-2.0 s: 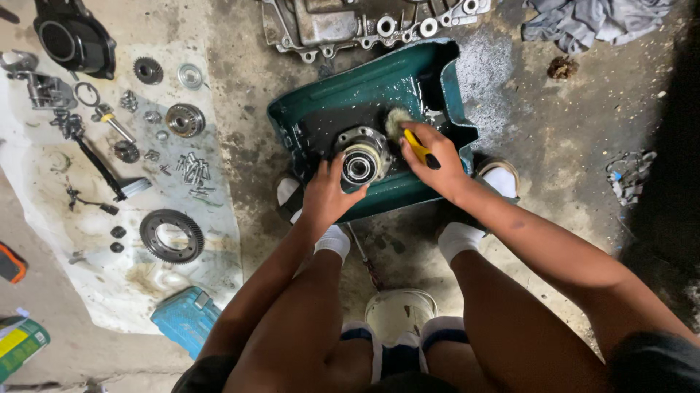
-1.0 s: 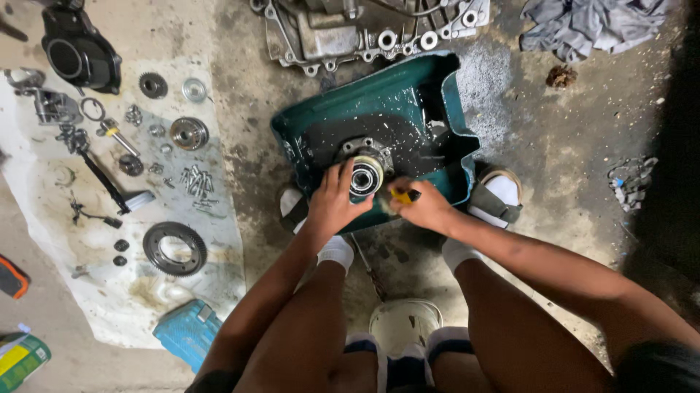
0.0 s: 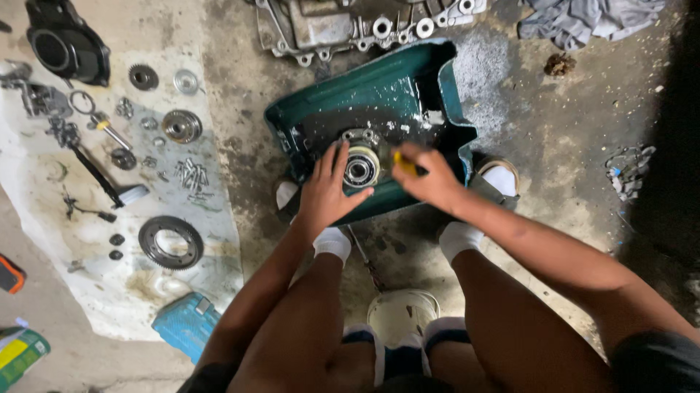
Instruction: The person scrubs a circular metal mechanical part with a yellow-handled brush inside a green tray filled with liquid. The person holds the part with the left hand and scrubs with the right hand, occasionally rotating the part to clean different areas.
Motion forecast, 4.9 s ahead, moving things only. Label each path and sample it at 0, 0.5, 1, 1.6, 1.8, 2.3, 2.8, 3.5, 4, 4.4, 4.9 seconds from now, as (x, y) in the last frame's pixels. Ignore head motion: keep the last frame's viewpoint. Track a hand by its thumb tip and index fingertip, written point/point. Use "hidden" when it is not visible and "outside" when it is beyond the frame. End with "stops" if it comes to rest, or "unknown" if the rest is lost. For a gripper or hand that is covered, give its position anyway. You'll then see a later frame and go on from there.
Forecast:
yellow-handled brush: (400, 162) (406, 135) (408, 175) (404, 134) (394, 177) (411, 141) (394, 189) (410, 142) (399, 150) (394, 154) (405, 164)
left hand: (367, 194)/(343, 148) (364, 191)/(341, 171) (370, 187)/(355, 147) (366, 191)/(348, 152) (367, 189)/(349, 152) (366, 192)/(349, 147) (364, 190)/(339, 156) (365, 192)/(341, 162) (370, 186)/(344, 149) (369, 188)/(346, 150) (365, 191)/(335, 154)
right hand: (394, 168)/(391, 157) (399, 147)/(400, 133) (408, 177)/(407, 155) (398, 147)/(399, 131) (394, 184)/(388, 166) (407, 151)/(410, 139) (388, 199)/(382, 181) (408, 149)/(405, 134) (396, 166)/(392, 151) (392, 165)/(392, 154) (413, 169)/(403, 148)

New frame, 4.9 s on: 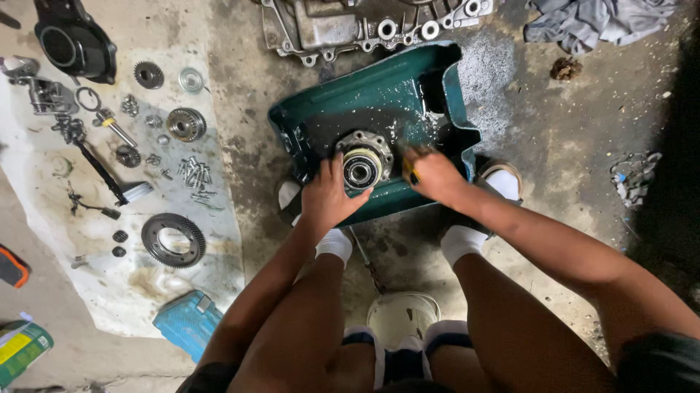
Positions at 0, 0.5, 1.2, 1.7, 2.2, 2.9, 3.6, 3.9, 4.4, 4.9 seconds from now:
yellow-handled brush: (408, 166) (403, 164) (410, 169) (396, 162) (408, 139) (410, 139) (410, 157) (393, 170) (407, 166) (413, 163)
left hand: (367, 193)/(338, 155) (368, 192)/(343, 154) (365, 192)/(339, 160) (375, 190)/(358, 150) (372, 192)/(345, 154) (373, 191)/(349, 151) (374, 196)/(341, 151) (374, 192)/(349, 152) (367, 192)/(341, 155) (370, 193)/(343, 156)
right hand: (416, 171)/(407, 150) (402, 172)/(401, 164) (412, 179)/(403, 150) (393, 169)/(390, 156) (406, 160)/(403, 142) (404, 156)/(401, 140) (406, 165)/(407, 156) (387, 177)/(379, 161) (407, 171)/(398, 157) (411, 173)/(411, 162)

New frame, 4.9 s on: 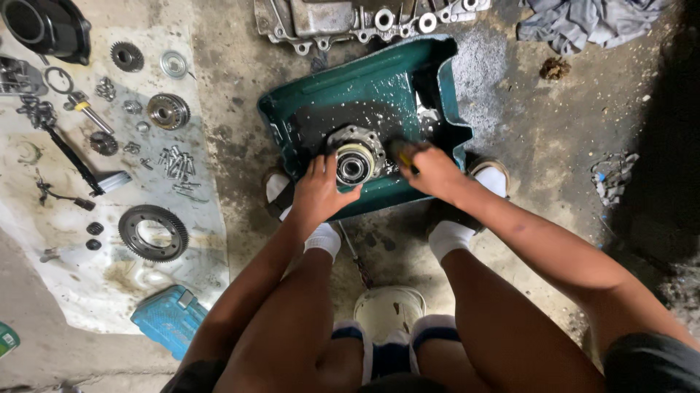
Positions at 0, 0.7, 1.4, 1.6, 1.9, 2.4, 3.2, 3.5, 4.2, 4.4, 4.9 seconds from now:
yellow-handled brush: (405, 158) (391, 167) (395, 131) (396, 186) (384, 156) (407, 165) (391, 170) (402, 130) (395, 169) (396, 134) (403, 143)
left hand: (360, 187)/(334, 149) (361, 186)/(337, 147) (366, 187)/(346, 144) (363, 186)/(341, 147) (360, 189)/(335, 152) (364, 186)/(344, 146) (361, 188)/(335, 159) (365, 188)/(351, 145) (358, 191)/(334, 153) (358, 190)/(334, 163) (364, 187)/(354, 142)
right hand: (402, 168)/(403, 157) (389, 173)/(383, 156) (391, 140)/(393, 130) (389, 184)/(390, 173) (382, 169)/(382, 158) (409, 174)/(400, 145) (389, 176)/(392, 164) (399, 138)/(403, 121) (390, 176)/(395, 168) (394, 149)/(392, 143) (412, 161)/(393, 139)

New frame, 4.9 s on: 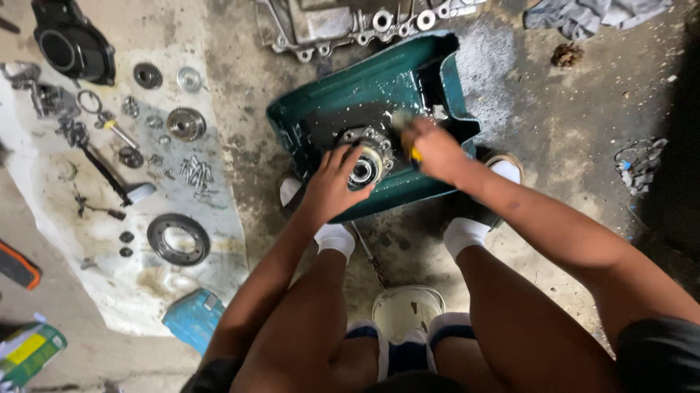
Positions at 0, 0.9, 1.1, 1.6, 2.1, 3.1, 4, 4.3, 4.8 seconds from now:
yellow-handled brush: (410, 141) (402, 180) (410, 134) (406, 120) (395, 144) (409, 160) (408, 156) (399, 161) (408, 136)
left hand: (373, 187)/(361, 143) (371, 192)/(343, 165) (374, 194)/(343, 168) (372, 189)/(356, 147) (371, 188)/(354, 150) (367, 191)/(349, 153) (374, 188)/(363, 145) (375, 190)/(352, 147) (369, 189)/(343, 153)
right hand: (421, 158)/(400, 137) (401, 188)/(403, 177) (408, 144)/(411, 133) (403, 130)/(405, 116) (395, 160)/(400, 155) (408, 178)/(405, 169) (404, 161)/(401, 153) (391, 164)/(388, 156) (401, 146)/(401, 141)

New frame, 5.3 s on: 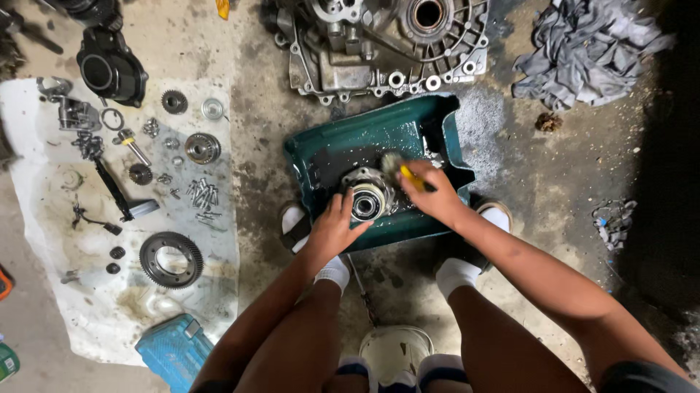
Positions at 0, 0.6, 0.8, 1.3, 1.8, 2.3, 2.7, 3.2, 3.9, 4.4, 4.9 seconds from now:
circular metal part with bearing: (366, 201) (364, 201) (369, 201) (367, 200) (366, 200) (365, 200) (366, 201) (365, 202) (365, 195) (346, 171) (347, 177)
yellow-handled brush: (406, 172) (406, 208) (410, 171) (408, 173) (398, 177) (408, 171) (401, 173) (404, 205) (415, 196) (394, 211) (385, 169)
left hand: (370, 224)/(351, 188) (368, 225)/(345, 200) (373, 227)/(362, 181) (376, 222)/(364, 183) (374, 224)/(356, 188) (371, 224)/(346, 195) (375, 222)/(356, 185) (371, 225)/(347, 191) (373, 216)/(362, 172) (362, 185)/(332, 154) (362, 179)/(332, 152)
right hand: (403, 186)/(401, 175) (399, 210)/(397, 200) (406, 182)/(405, 168) (403, 182)/(403, 171) (394, 190)/(393, 178) (409, 187)/(406, 167) (397, 183)/(398, 176) (400, 213)/(404, 206) (413, 204)/(412, 188) (398, 218)/(380, 199) (369, 175)/(368, 169)

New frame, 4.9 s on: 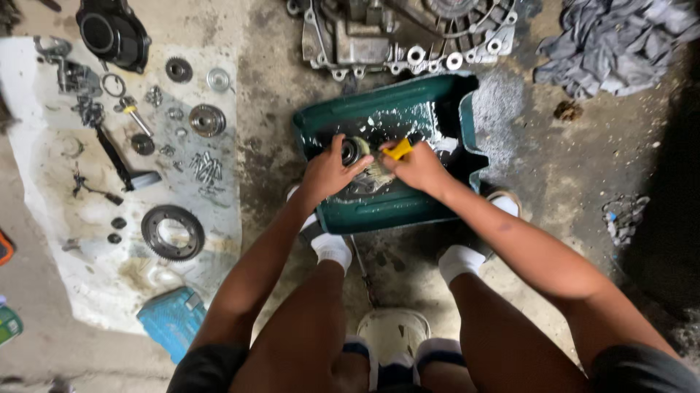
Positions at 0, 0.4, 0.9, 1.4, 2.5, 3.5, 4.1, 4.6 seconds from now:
circular metal part with bearing: (357, 158) (359, 158) (360, 162) (365, 163) (389, 169) (379, 162) (373, 167) (369, 174)
yellow-handled brush: (396, 152) (396, 142) (425, 127) (415, 192) (437, 152) (423, 148) (416, 160) (415, 209)
left hand: (371, 160)/(341, 131) (373, 158)/(339, 133) (374, 150)/(348, 133) (374, 164)/(354, 130) (368, 158)/(384, 161) (346, 140)/(372, 140) (351, 150)/(354, 149) (322, 159)/(313, 142)
right hand: (379, 157)/(378, 150) (379, 147)/(381, 147) (413, 134)/(414, 127) (416, 201)/(409, 182) (409, 135)/(393, 142) (398, 138)/(398, 129) (404, 157)/(399, 143) (395, 212)/(390, 202)

